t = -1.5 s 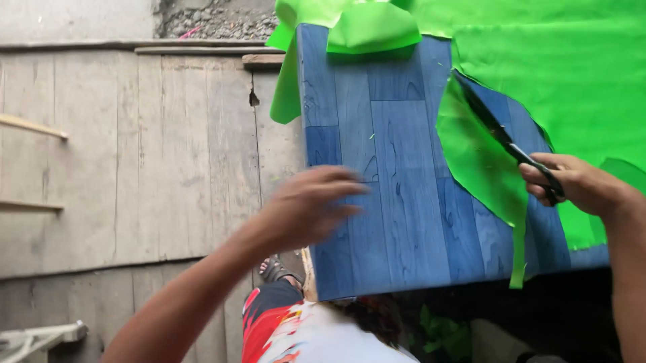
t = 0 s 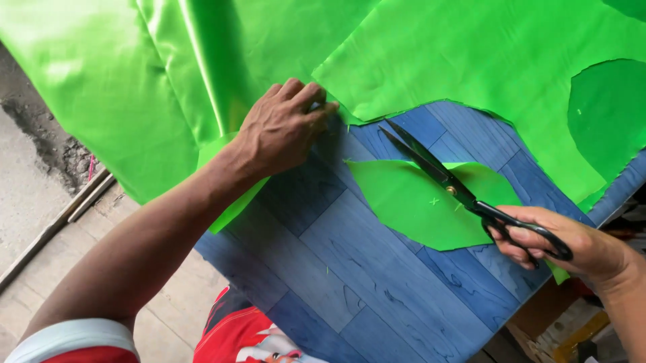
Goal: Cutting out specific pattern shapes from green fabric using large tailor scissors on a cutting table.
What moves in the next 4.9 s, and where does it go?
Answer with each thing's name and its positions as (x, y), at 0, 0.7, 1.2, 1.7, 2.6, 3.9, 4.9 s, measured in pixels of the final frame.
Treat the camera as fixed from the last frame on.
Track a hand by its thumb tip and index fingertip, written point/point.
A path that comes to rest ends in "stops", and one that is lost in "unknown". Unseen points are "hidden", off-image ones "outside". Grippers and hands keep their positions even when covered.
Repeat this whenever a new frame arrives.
large black tailor scissors: (459, 192) (421, 175) (419, 173) (413, 170) (397, 162) (309, 181) (252, 184)
large green satin fabric sheet: (202, 71) (201, 94) (202, 95) (199, 93) (198, 92) (219, 15) (246, 17)
left hand: (322, 125)/(335, 106) (310, 126)/(333, 111) (313, 126)/(333, 111) (311, 123)/(329, 111) (311, 119)/(326, 109) (312, 102)/(334, 109) (341, 115)/(345, 118)
right hand: (505, 230)/(491, 245) (470, 212)/(453, 221) (463, 206)/(450, 221) (456, 205)/(453, 223) (429, 201)/(446, 212) (329, 241)/(292, 248) (225, 239)/(203, 227)

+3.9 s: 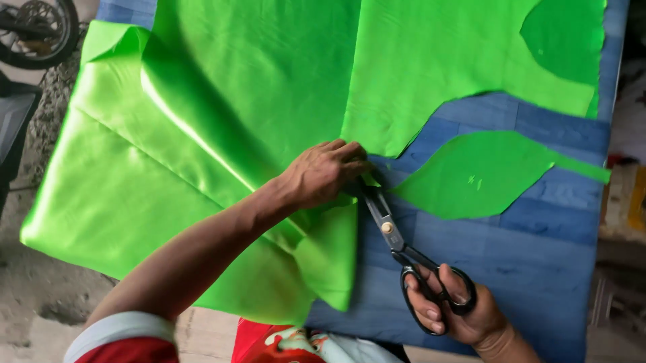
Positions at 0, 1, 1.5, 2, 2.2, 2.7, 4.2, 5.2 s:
large black tailor scissors: (390, 232) (348, 261) (341, 251) (332, 227) (331, 224) (329, 218) (331, 154) (348, 92)
large green satin fabric sheet: (212, 141) (217, 126) (204, 110) (210, 99) (213, 95) (210, 92) (207, 94) (218, 89)
left hand: (354, 174)/(371, 167) (372, 165)/(377, 166) (308, 159)/(312, 160) (292, 155)/(303, 154) (295, 154)/(301, 154) (295, 156)/(301, 154) (289, 167)/(290, 159) (289, 174)/(293, 166)
right hand: (442, 269)/(413, 290) (363, 317)/(335, 318) (343, 310)/(326, 309) (321, 283)/(314, 284) (316, 279)/(309, 282) (312, 264)/(306, 273) (326, 194)/(314, 208) (355, 126)/(338, 147)

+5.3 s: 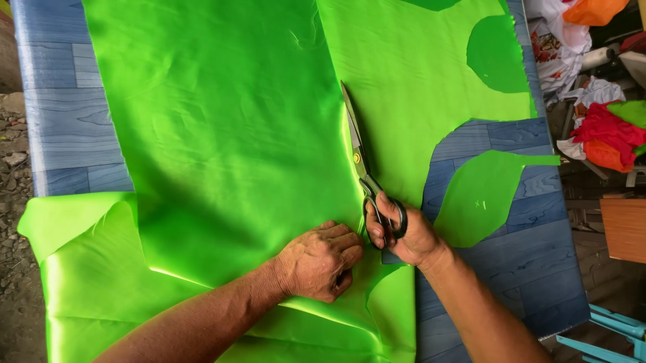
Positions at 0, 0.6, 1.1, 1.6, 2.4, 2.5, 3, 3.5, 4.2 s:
large black tailor scissors: (359, 159) (357, 135) (352, 105) (342, 73) (333, 29) (330, 26) (321, 3) outside (478, 203)
large green satin fabric sheet: (232, 212) (232, 206) (232, 202) (235, 203) (237, 199) (239, 199) (234, 197) (235, 197) (220, 212)
left hand: (345, 273)/(348, 262) (349, 273)/(350, 262) (350, 276)/(351, 262) (350, 277)/(351, 263) (350, 277)/(353, 262) (349, 277)/(352, 261) (347, 276)/(350, 261) (347, 277)/(350, 263) (297, 253)/(296, 247)
right hand: (382, 194)/(369, 213) (379, 163)/(368, 185) (376, 129)/(362, 156) (365, 95)/(356, 123) (353, 41)/(346, 76) (349, 39)/(344, 71) (335, 13)/(336, 47) outside/(325, 20) (506, 259)/(512, 277)

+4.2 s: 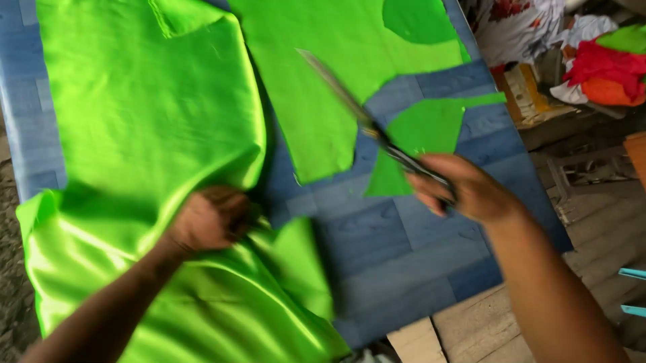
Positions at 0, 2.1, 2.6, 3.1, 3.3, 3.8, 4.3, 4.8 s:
large black tailor scissors: (373, 131) hidden hidden (548, 9) outside outside outside outside
large green satin fabric sheet: (167, 187) (434, 297) hidden hidden hidden hidden hidden hidden
left hand: (249, 218)/(247, 212) (366, 136)/(359, 140) (210, 47)/(187, 55) unknown

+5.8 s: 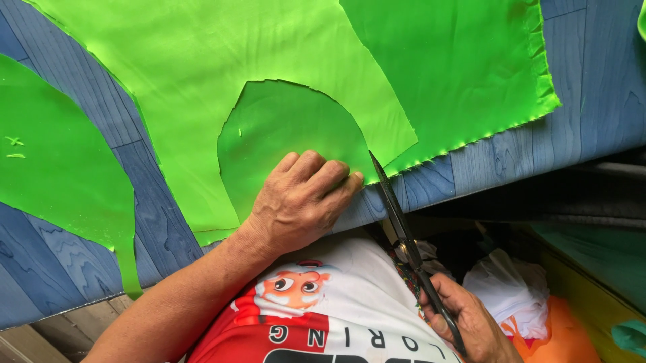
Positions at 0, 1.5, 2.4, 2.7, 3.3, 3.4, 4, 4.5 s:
large black tailor scissors: (410, 249) (423, 218) (444, 180) (448, 167) (456, 135) (457, 127) (461, 104) (458, 94)
left hand: (356, 176)/(353, 179) (348, 173)/(345, 172) (339, 174)/(331, 184) (339, 174)/(329, 187) (341, 175)/(332, 192) (342, 176)/(333, 192) (346, 176)/(340, 190) (347, 175)/(341, 191)
right hand: (425, 312)/(422, 308) (450, 276)/(455, 281) (486, 229)/(497, 230) (492, 206)/(506, 213) (522, 150)/(533, 171) (534, 125)/(534, 165) (521, 105)/(543, 127) (528, 114)/(542, 110)

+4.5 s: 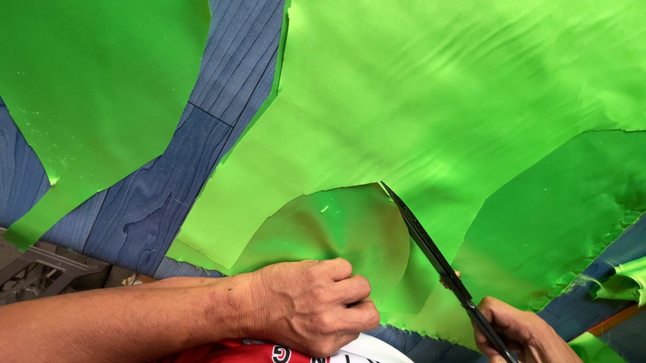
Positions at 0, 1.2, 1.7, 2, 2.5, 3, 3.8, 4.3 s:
large black tailor scissors: (451, 279) (452, 272) (433, 328) outside outside (162, 355) (168, 339) (171, 331)
left hand: (369, 319)/(346, 317) (367, 318)/(345, 315) (369, 345)/(383, 333) (275, 205)/(279, 206) (206, 217)/(211, 209) (214, 233)/(225, 223) (219, 231)/(234, 220) (198, 237)/(224, 231)
right hand: (484, 348)/(490, 349) (482, 347)/(494, 345) outside outside outside outside outside outside

